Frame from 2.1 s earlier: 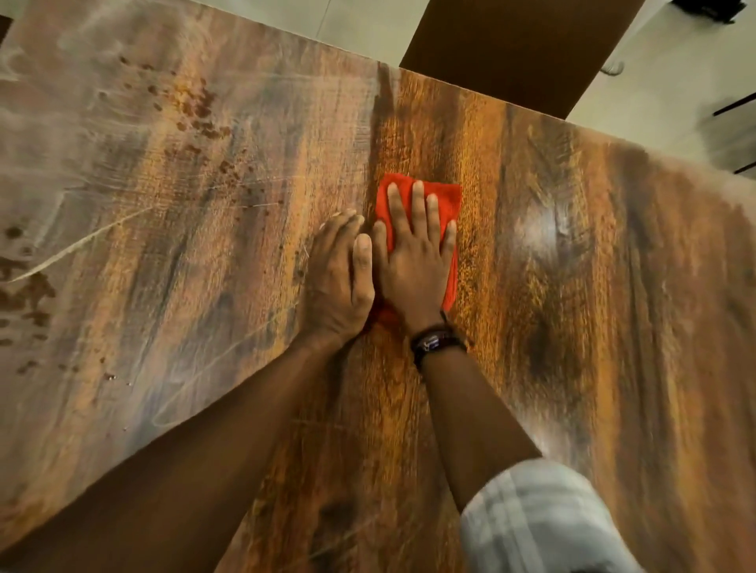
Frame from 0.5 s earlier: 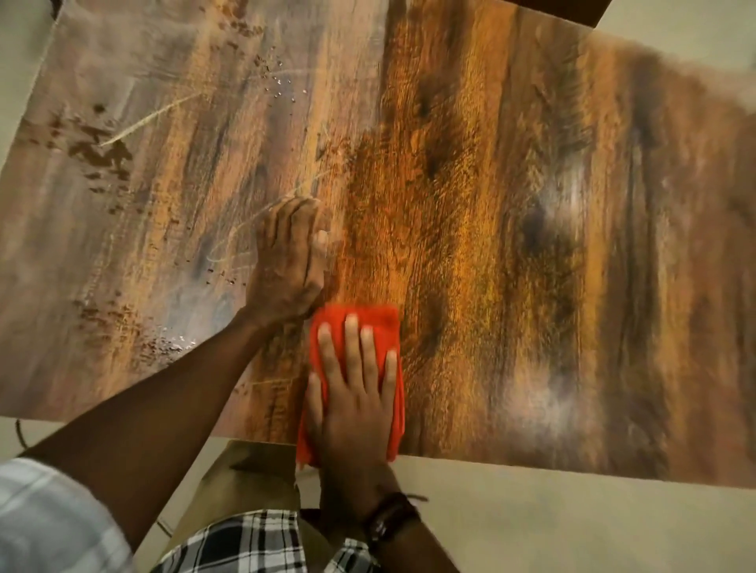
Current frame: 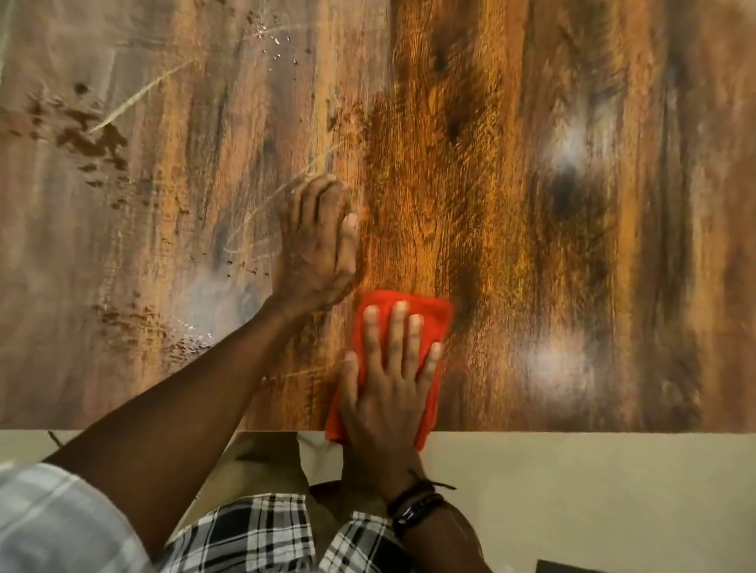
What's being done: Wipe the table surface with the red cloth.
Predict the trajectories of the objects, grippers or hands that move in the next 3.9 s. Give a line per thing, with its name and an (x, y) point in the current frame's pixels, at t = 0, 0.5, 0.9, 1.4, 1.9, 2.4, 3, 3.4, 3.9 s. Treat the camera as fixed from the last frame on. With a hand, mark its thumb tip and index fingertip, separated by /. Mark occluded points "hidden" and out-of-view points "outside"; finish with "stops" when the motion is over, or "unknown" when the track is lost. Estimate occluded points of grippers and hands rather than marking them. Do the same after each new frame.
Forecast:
red cleaning cloth: hidden (360, 271) (370, 185) (377, 193) outside outside (366, 72) outside (337, 189)

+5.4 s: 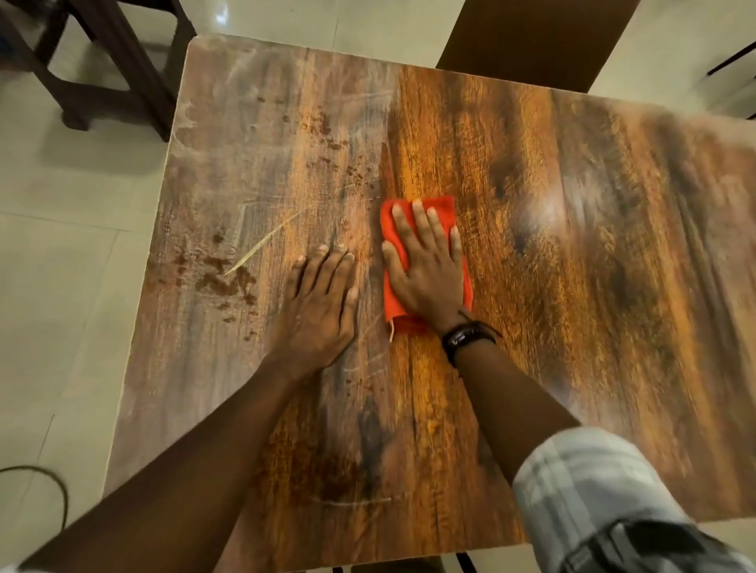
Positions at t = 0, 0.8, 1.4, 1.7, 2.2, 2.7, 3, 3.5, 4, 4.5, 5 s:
red cleaning cloth: (424, 263) (415, 365) (386, 433) (457, 386) (400, 499) (421, 356) (345, 482) (354, 333) (337, 455) (374, 218) (364, 146)
left hand: (351, 291)/(347, 255) (345, 289)/(344, 256) (336, 287)/(334, 255) (346, 290)/(342, 257) (345, 292)/(341, 260) (340, 286)/(338, 256) (296, 288)/(289, 260) (278, 293)/(272, 265) (284, 259)/(280, 247) (294, 211)/(284, 190) (292, 206)/(283, 179)
right hand: (390, 248)/(401, 210) (381, 349)/(391, 305) (351, 424)/(363, 374) (428, 363)/(451, 328) (362, 488)/(373, 436) (390, 340)/(410, 303) (305, 480)/(310, 424) (323, 322)/(335, 282) (298, 444)/(310, 392) (343, 205)/(358, 170) (333, 132)/(346, 102)

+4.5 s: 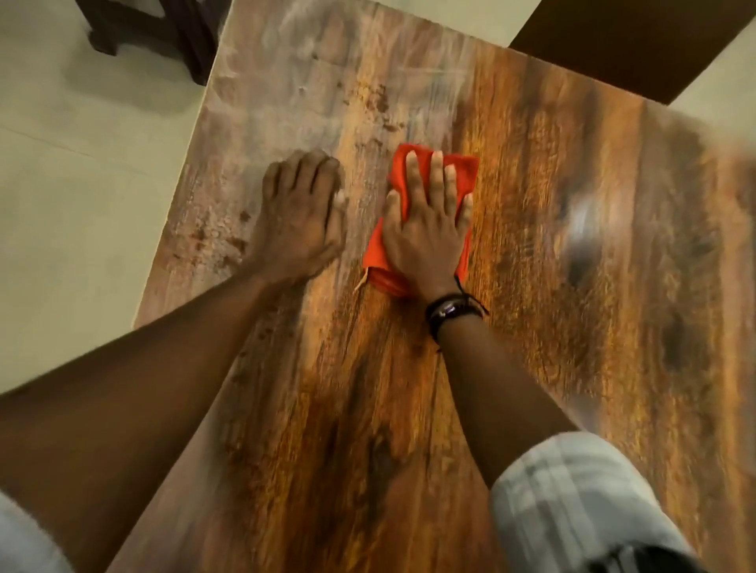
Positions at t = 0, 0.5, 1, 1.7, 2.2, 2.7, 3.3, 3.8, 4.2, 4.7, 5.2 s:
red cleaning cloth: (424, 220) (426, 133) (458, 158) (400, 48) (360, 41) (364, 205) (379, 135) (327, 328) (340, 244) (293, 439) (266, 423)
left hand: (339, 199)/(330, 172) (336, 193)/(330, 159) (329, 190)/(320, 152) (324, 183)/(314, 149) (326, 180)/(306, 139) (302, 168)/(287, 139) (298, 158)/(300, 148) (244, 260)/(237, 228) (234, 264)/(222, 231) (235, 266)/(225, 232) (183, 288)/(168, 249)
right hand: (393, 199)/(416, 161) (396, 111)/(416, 76) (427, 139)/(443, 100) (372, 20)/outside (326, 14)/outside (325, 192)/(327, 148) (344, 113)/(362, 75) (290, 308)/(311, 258) (303, 229)/(327, 188) (253, 420)/(282, 366) (224, 411)/(249, 355)

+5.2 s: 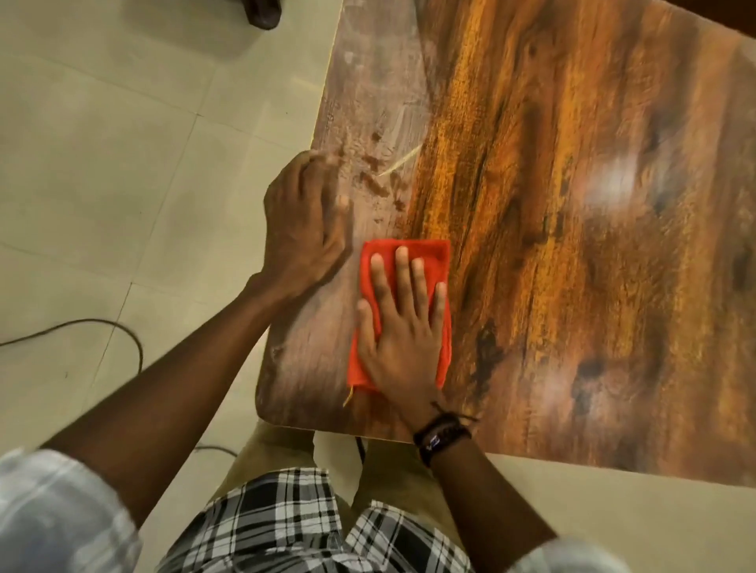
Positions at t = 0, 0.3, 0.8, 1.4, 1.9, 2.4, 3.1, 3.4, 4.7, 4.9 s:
red cleaning cloth: (402, 314) (329, 370) (315, 311) (413, 220) (375, 173) (399, 93) outside outside (338, 173) (315, 264)
left hand: (340, 197)/(324, 164) (251, 262)/(267, 261) (199, 272)/(261, 286) (271, 224)/(294, 233) (266, 167)/(293, 174) (304, 98)/(318, 105) (323, 78)/(314, 82) (331, 77)/(318, 82) (207, 159)/(254, 167) (186, 233)/(235, 237)
right hand: (367, 303)/(386, 259) (290, 387)/(278, 340) (275, 316)/(271, 265) (379, 209)/(394, 167) (338, 161)/(351, 116) (365, 78)/(368, 32) outside outside (296, 174)/(301, 125) (270, 268)/(273, 217)

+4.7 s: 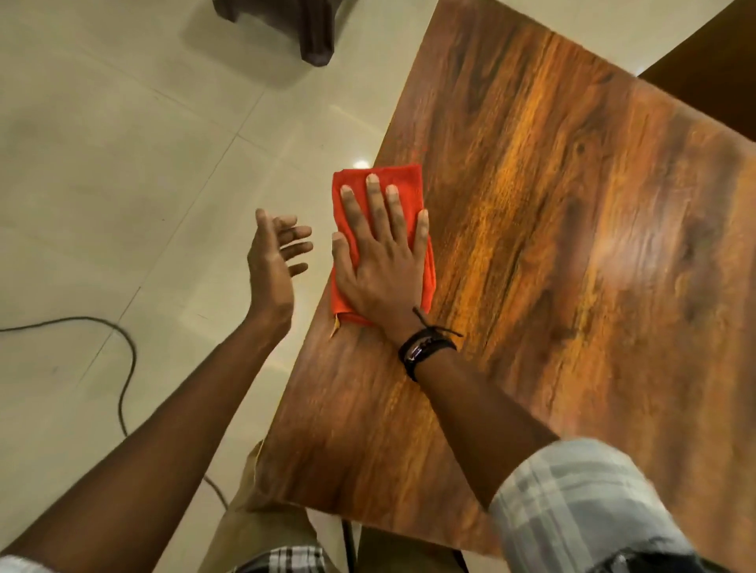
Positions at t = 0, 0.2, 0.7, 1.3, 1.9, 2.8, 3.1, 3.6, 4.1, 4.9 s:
red cleaning cloth: (382, 242) (345, 331) (332, 463) (488, 505) (731, 544) outside outside outside outside outside
left hand: (258, 215)/(299, 223) (224, 286)/(268, 290) (264, 441)/(241, 400) (503, 475)/(476, 415) outside outside outside outside outside outside
right hand: (340, 238)/(353, 192) (299, 329)/(311, 278) (283, 503)/(275, 440) (444, 530)/(447, 468) (703, 530)/(723, 486) outside outside outside outside outside

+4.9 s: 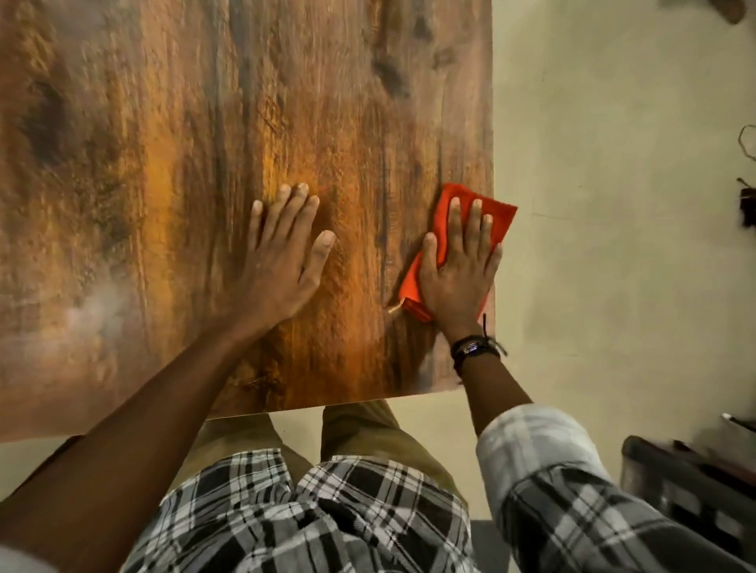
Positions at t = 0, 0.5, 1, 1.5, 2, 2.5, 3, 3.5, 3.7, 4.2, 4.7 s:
red cleaning cloth: (458, 253) (468, 267) outside outside (339, 154) (288, 18) outside outside outside outside (139, 36)
left hand: (325, 233)/(312, 196) (307, 160)/(289, 124) (271, 37)/outside (270, 35)/outside (258, 18)/outside (69, 8)/outside outside outside outside outside outside
right hand: (434, 240)/(461, 205) (444, 248)/(469, 214) outside outside (301, 160)/(295, 109) outside outside outside outside outside (76, 38)/outside

